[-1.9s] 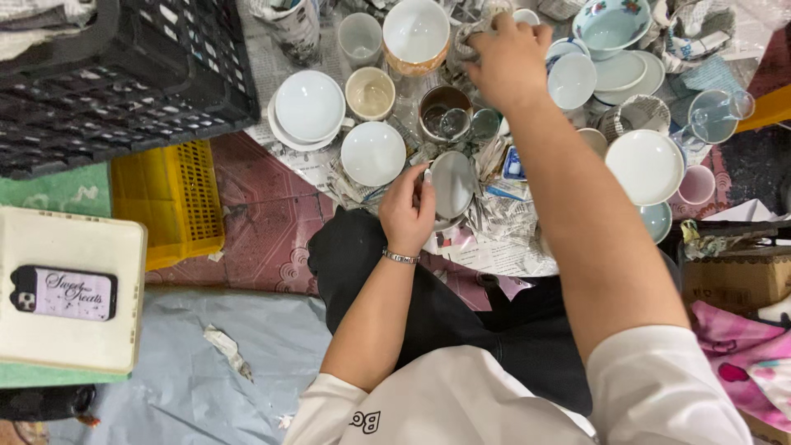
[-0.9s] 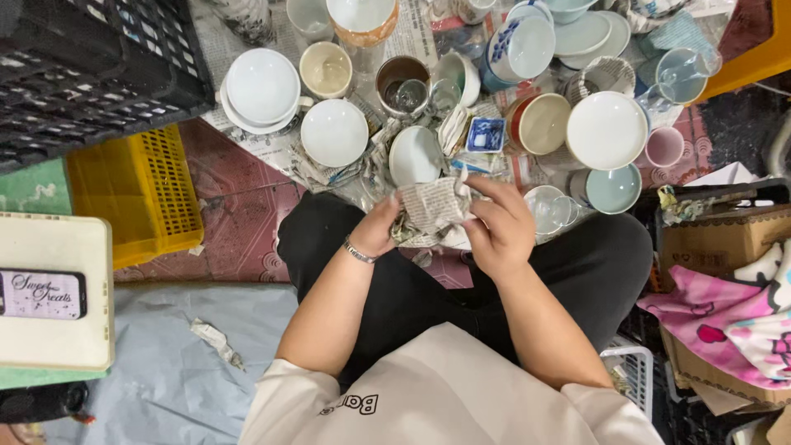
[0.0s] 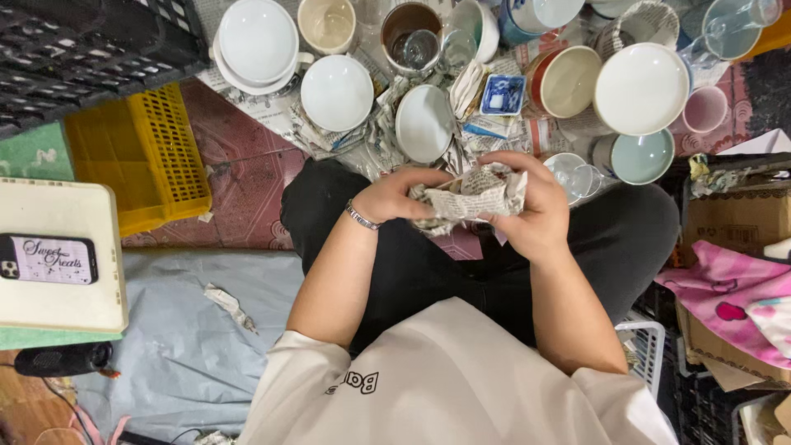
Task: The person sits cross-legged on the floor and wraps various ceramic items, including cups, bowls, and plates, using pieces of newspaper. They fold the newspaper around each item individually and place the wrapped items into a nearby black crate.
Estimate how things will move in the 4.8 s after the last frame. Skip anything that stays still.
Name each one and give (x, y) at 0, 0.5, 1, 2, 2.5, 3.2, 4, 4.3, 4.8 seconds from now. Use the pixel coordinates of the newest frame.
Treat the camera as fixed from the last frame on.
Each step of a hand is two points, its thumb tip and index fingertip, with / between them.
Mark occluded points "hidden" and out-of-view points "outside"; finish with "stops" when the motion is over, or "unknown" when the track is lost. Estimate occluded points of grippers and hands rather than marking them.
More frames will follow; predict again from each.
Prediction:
printed newspaper sheet: (470, 198) (481, 202) (485, 174) (467, 169) (500, 214) (600, 245) (587, 232) (578, 235) (589, 238)
small clear glass: hidden hidden hidden hidden (454, 209) (469, 222) outside hidden hidden
left hand: (430, 217)/(455, 186) (435, 232)/(459, 193) (456, 192)/(454, 156) (458, 192)/(451, 157) (448, 206)/(461, 187) (491, 212)/(482, 200) outside outside outside
right hand: (471, 210)/(484, 181) (521, 215)/(520, 195) (475, 203)/(504, 141) (487, 187)/(487, 166) (514, 218)/(510, 210) (702, 252)/(693, 235) (671, 239)/(656, 228) (665, 241)/(656, 233) (673, 240)/(666, 229)

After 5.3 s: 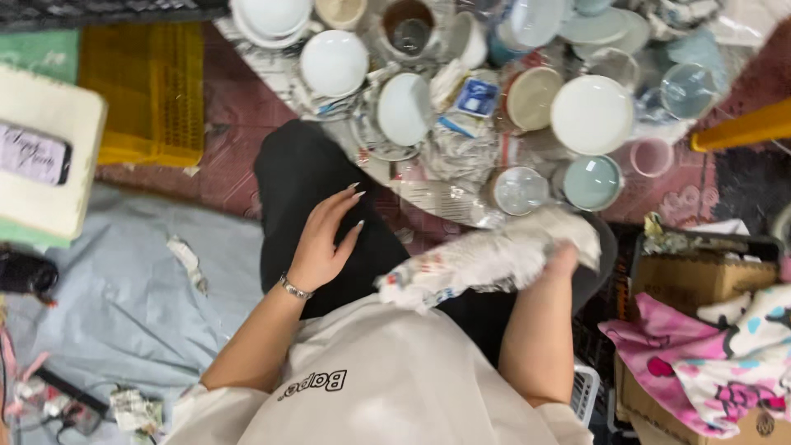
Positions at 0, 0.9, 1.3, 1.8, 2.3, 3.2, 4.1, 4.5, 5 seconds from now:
printed newspaper sheet: (488, 260) (345, 214) (335, 205) (325, 221) (330, 217) (319, 222) (311, 224) (316, 219) (323, 214)
left hand: (360, 223)/(359, 192) (336, 263)/(343, 235) (335, 256)/(347, 240) (317, 266)/(341, 250) (305, 257)/(303, 251) (279, 233)/(256, 203) (279, 235)/(244, 208) (335, 244)/(315, 203) (339, 243)/(316, 201)
right hand: (532, 216)/(511, 207) (391, 248)/(368, 233) (373, 263)/(358, 241) (367, 261)/(349, 237) (376, 259)/(371, 236) (356, 195)/(352, 190) (355, 199)/(356, 194) (367, 199)/(366, 194) (368, 228)/(372, 234)

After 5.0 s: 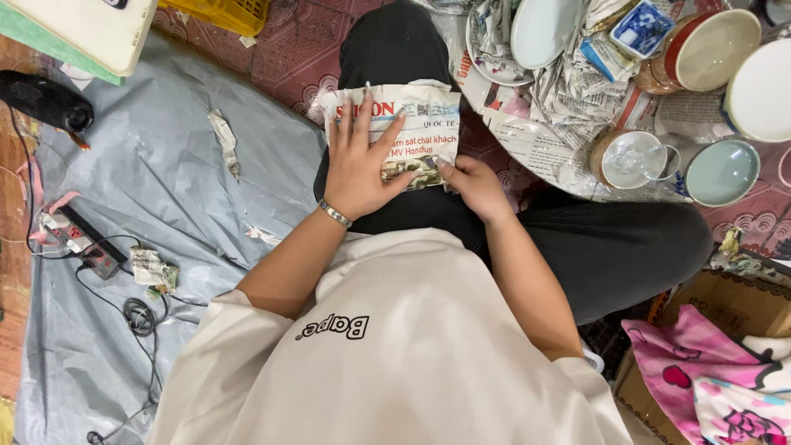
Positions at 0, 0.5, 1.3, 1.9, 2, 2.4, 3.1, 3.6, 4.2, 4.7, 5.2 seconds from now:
printed newspaper sheet: (398, 136) (401, 135) (417, 137) (401, 173) (399, 166) (388, 145) (390, 148) (393, 141) (412, 149) (411, 154) (407, 158)
left hand: (413, 174)/(402, 117) (406, 179)/(393, 113) (399, 174)/(378, 112) (375, 156)/(335, 96) (360, 168)/(341, 115) (371, 222)/(373, 184) (365, 172)/(365, 178) (357, 142)/(343, 154) (411, 167)/(402, 121) (413, 163)/(400, 111) (410, 167)/(397, 118)
right hand: (439, 165)/(438, 173) (435, 126)/(433, 119) (491, 100)/(500, 110) (406, 235)/(393, 229) (401, 228)/(389, 220) (387, 194)/(393, 186) (432, 167)/(438, 163) (432, 153)/(436, 158) (430, 164)/(428, 164) (433, 159)/(431, 169) (429, 162)/(425, 172)

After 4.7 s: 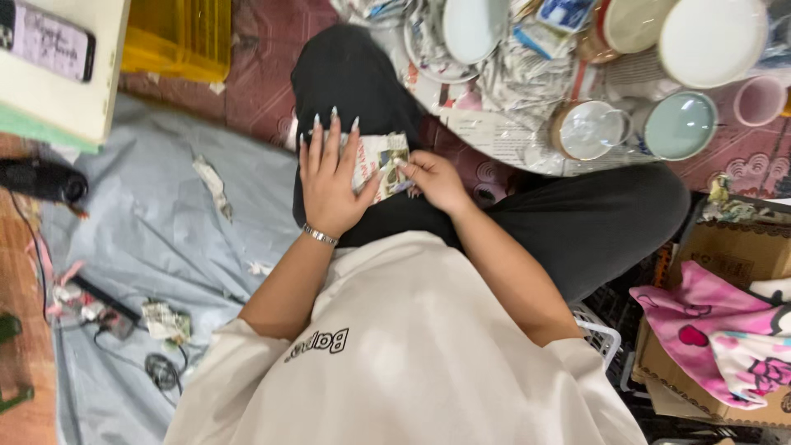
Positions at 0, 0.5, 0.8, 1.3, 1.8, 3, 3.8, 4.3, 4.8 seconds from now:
printed newspaper sheet: (377, 164) (373, 170) (374, 170) (376, 170) (374, 171) (375, 174) (374, 174) (384, 167) (459, 154)
left hand: (378, 173)/(355, 127) (375, 177)/(353, 134) (375, 177)/(352, 134) (375, 178)/(353, 135) (375, 178)/(352, 135) (373, 180)/(352, 138) (373, 180)/(351, 139) (385, 184)/(364, 134) (443, 162)/(445, 157)
right hand: (401, 165)/(402, 175) (397, 168)/(396, 178) (396, 168)/(395, 178) (397, 169)/(395, 178) (396, 170)/(394, 179) (395, 172)/(394, 181) (395, 172)/(395, 183) (407, 168)/(409, 173) (497, 163)/(503, 138)

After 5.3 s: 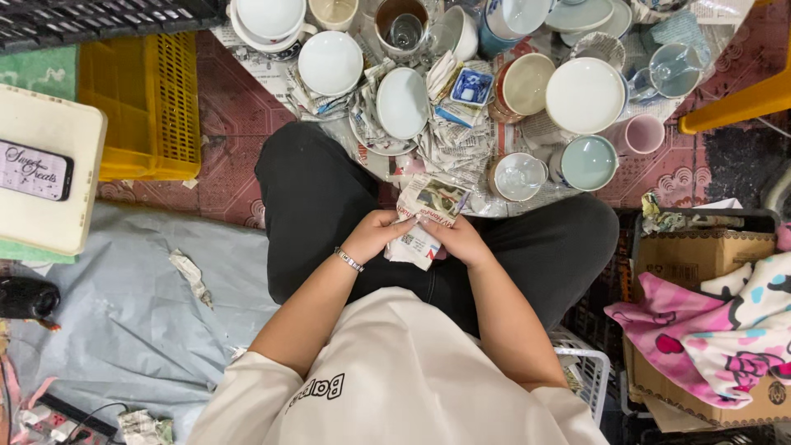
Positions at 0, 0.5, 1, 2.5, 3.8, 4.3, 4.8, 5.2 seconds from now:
printed newspaper sheet: (426, 219) (403, 232) (403, 215) (415, 211) (310, 70) (307, 86) hidden hidden
small white dish with blue underside: (330, 63) (330, 63) (330, 63) (330, 63) (318, 35) (322, 61) (340, 72) (332, 62)
left hand: (409, 224)/(413, 229) (383, 194)/(407, 194) (392, 207)/(399, 194) (402, 213)/(402, 202) (293, 82)/(306, 87) (317, 87)/(315, 91) (304, 81)/(300, 81) (302, 74)/(297, 69)
right hand: (426, 221)/(420, 212) (414, 229)/(400, 223) (412, 238)/(411, 223) (440, 204)/(441, 202) (339, 57)/(344, 58) (329, 93)/(327, 75) (332, 102)/(336, 84) (342, 115)/(332, 78)

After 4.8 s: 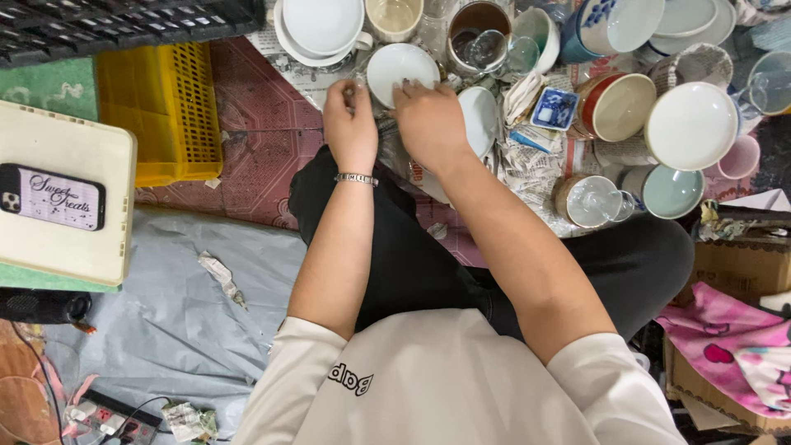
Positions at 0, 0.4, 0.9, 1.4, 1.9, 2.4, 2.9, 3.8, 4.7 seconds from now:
newspaper-wrapped tan ceramic piece: hidden hidden outside outside outside outside (491, 219) (487, 210) (495, 226)
left hand: (362, 88)/(355, 85) (364, 84)/(357, 77) (416, 100)/(411, 103) (406, 98)/(401, 96) (393, 98)/(395, 94) (386, 121)/(391, 120) (470, 221)/(491, 183) (496, 231)/(489, 181) (475, 217)/(486, 194)
right hand: (397, 114)/(399, 91) (421, 140)/(414, 101) (702, 145)/(714, 122) outside outside outside (520, 257)/(518, 236) (491, 234)/(501, 200) (536, 228)/(524, 213)

